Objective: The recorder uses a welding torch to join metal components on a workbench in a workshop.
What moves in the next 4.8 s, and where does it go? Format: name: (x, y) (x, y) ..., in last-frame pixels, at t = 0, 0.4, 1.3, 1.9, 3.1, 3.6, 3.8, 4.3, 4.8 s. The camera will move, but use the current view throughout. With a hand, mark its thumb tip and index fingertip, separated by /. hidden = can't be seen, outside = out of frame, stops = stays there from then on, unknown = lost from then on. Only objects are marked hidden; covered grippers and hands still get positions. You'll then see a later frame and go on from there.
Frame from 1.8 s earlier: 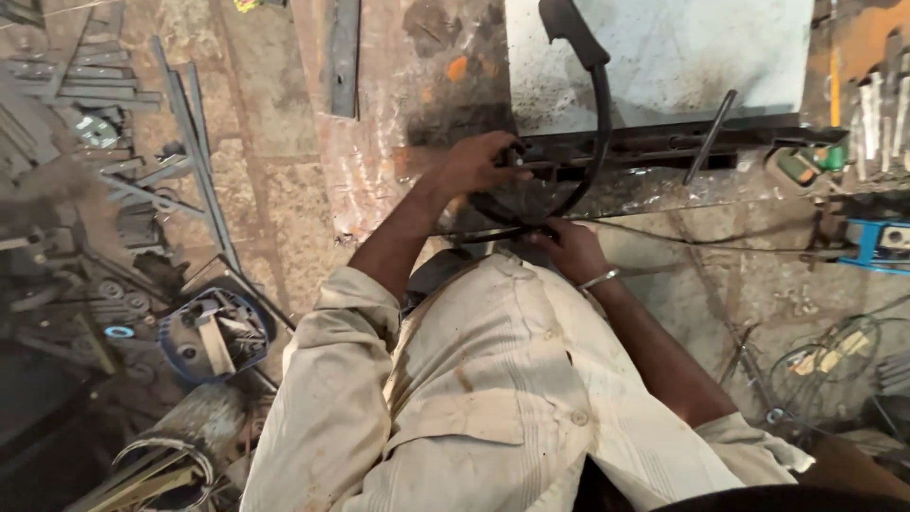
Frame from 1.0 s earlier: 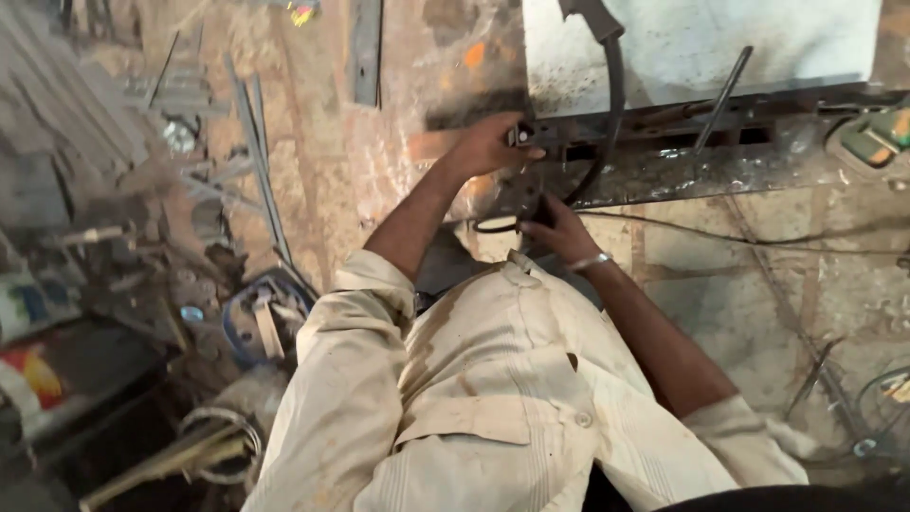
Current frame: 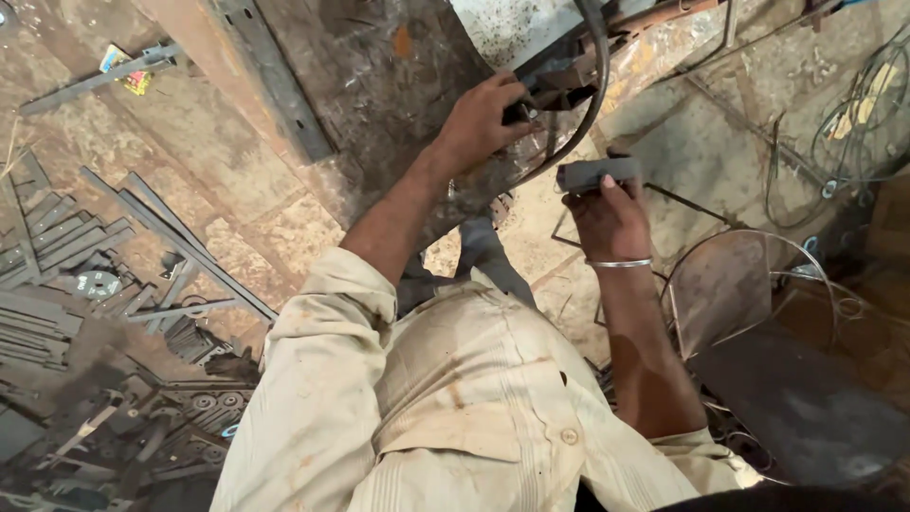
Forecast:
black welding torch: outside outside outside outside (531, 277) (421, 196) (417, 188) (418, 153) (423, 145)
short gray flat metal piece: (597, 174) (582, 127) hidden hidden (547, 67) (540, 56) (548, 44) (542, 45) (545, 53)
left hand: (535, 131)/(526, 101) (542, 127)/(530, 101) (551, 129)/(540, 92) (522, 123)/(527, 87) (529, 104)/(529, 77) (521, 75)/(548, 48) (528, 60)/(553, 38) stops
right hand: (605, 179)/(607, 155) (572, 133)/(603, 125) (578, 11)/outside outside (516, 290)/(511, 277) (399, 197)/(406, 195) (395, 180)/(401, 179) (402, 144)/(414, 148) (409, 134)/(420, 140)

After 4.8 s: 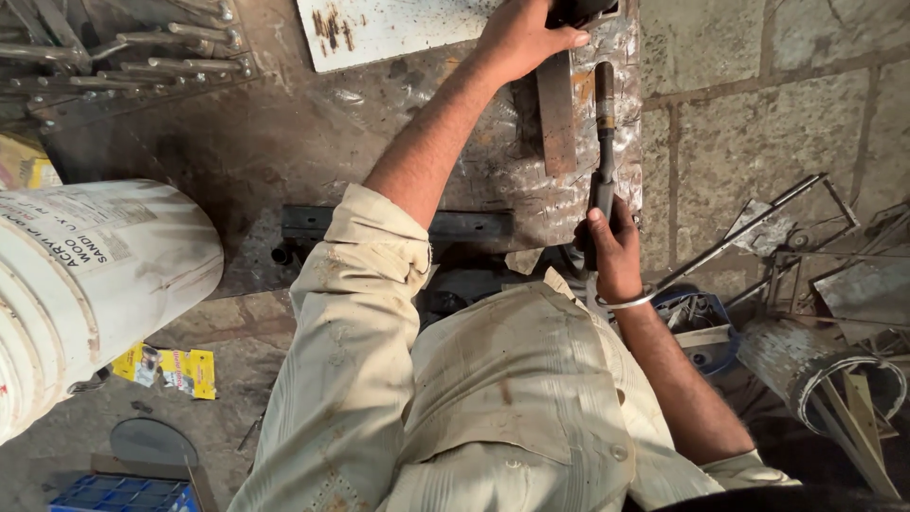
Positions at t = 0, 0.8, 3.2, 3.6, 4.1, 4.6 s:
black welding torch: (601, 193) (599, 204) (581, 151) (572, 159) stops
left hand: (583, 39)/outside (581, 33)/outside (556, 47)/(530, 31) stops
right hand: (593, 211)/(595, 194) (589, 219)/(591, 201) (592, 159)/(571, 177) (579, 167)/(562, 179) (577, 167)/(563, 187) (571, 168)/(560, 188)

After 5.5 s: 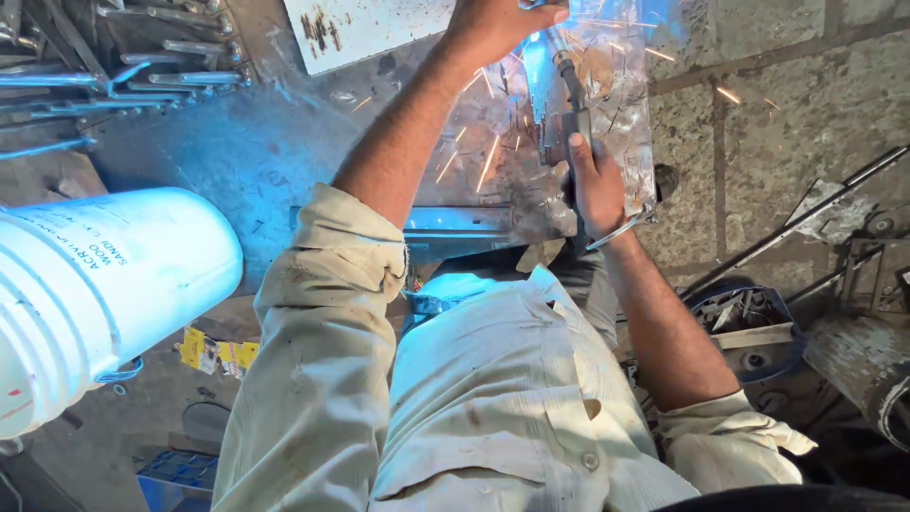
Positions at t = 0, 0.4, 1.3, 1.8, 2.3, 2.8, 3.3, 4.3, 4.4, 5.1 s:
black welding torch: (576, 128) (581, 130) (574, 188) (542, 142) (547, 142) (541, 152) (578, 157) (516, 154) (515, 149) (524, 139)
right hand: (578, 136)/(572, 160) (587, 142)/(578, 163) (584, 207)/(575, 193) (529, 180)/(542, 164) (516, 174)/(524, 169) (537, 171)/(545, 175) (551, 184)/(561, 190) (504, 193)/(527, 164) (504, 187)/(528, 160) (512, 172)/(537, 147)

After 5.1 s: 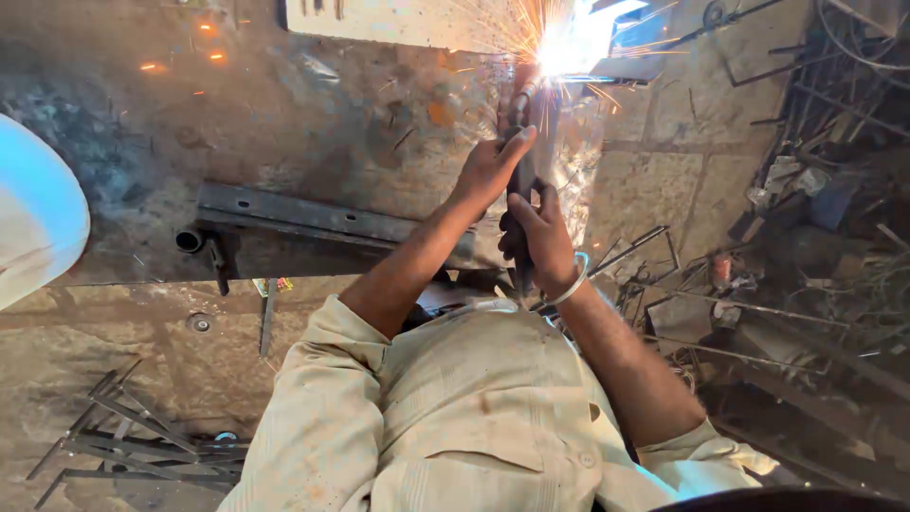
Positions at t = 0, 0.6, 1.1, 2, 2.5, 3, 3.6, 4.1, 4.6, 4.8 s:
black welding torch: (522, 168) (529, 176) (538, 188) (547, 189) (559, 187) (572, 187) stops
left hand: (527, 133)/(528, 163) (536, 141)/(536, 168) (542, 156)/(539, 181) (552, 158)/(555, 171) (562, 162)/(554, 157) (573, 165)/(565, 165) (574, 160)/(560, 171) (574, 162)/(552, 161) stops
right hand: (515, 197)/(526, 177) (528, 205)/(533, 182) (541, 214)/(543, 188) (555, 216)/(552, 191) (570, 214)/(562, 185) (585, 214)/(574, 186) (589, 212)/(571, 186) stops

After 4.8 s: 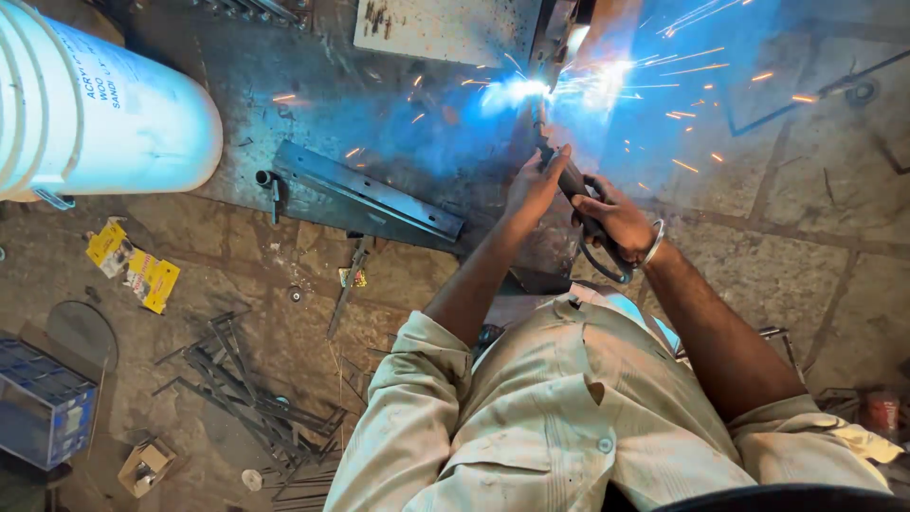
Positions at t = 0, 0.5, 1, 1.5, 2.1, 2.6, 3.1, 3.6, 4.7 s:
black welding torch: (569, 178) (569, 178) (567, 178) (571, 176) (571, 179) (697, 159) outside outside outside
left hand: (566, 152)/(563, 164) (567, 149)/(564, 161) (562, 152)/(562, 159) (570, 153)/(562, 162) (567, 156)/(559, 165) (590, 187)/(587, 195) (660, 266)/(637, 235) (754, 204)/(692, 185) (674, 130)/(648, 150)
right hand: (576, 198)/(571, 180) (576, 199)/(569, 180) (574, 200)/(569, 183) (580, 199)/(572, 180) (583, 202)/(574, 182) (700, 188)/(685, 167) outside outside outside

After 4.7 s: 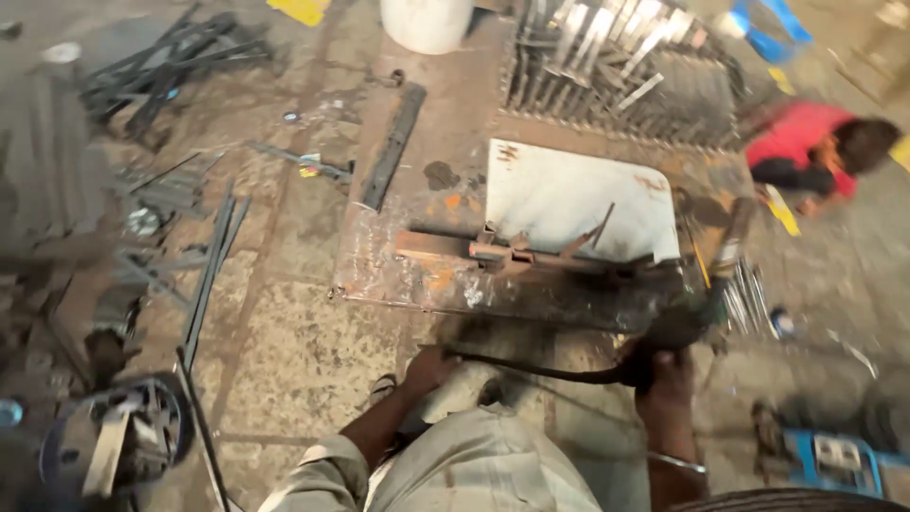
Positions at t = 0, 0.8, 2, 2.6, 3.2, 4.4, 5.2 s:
black welding torch: (685, 321) (566, 342) (529, 303) (516, 301) stops
left hand: (464, 364)/(449, 357) (474, 359)/(455, 357) (526, 310)/(494, 308) (516, 303)/(507, 306) (506, 294)/(498, 295) (511, 310)/(507, 306) (512, 302)/(488, 306)
right hand: (686, 360)/(665, 332) (584, 356)/(573, 346) (534, 316)/(539, 319) (519, 311)/(527, 304) (510, 303)/(518, 304) (520, 320)/(517, 316) (519, 309)/(525, 317)

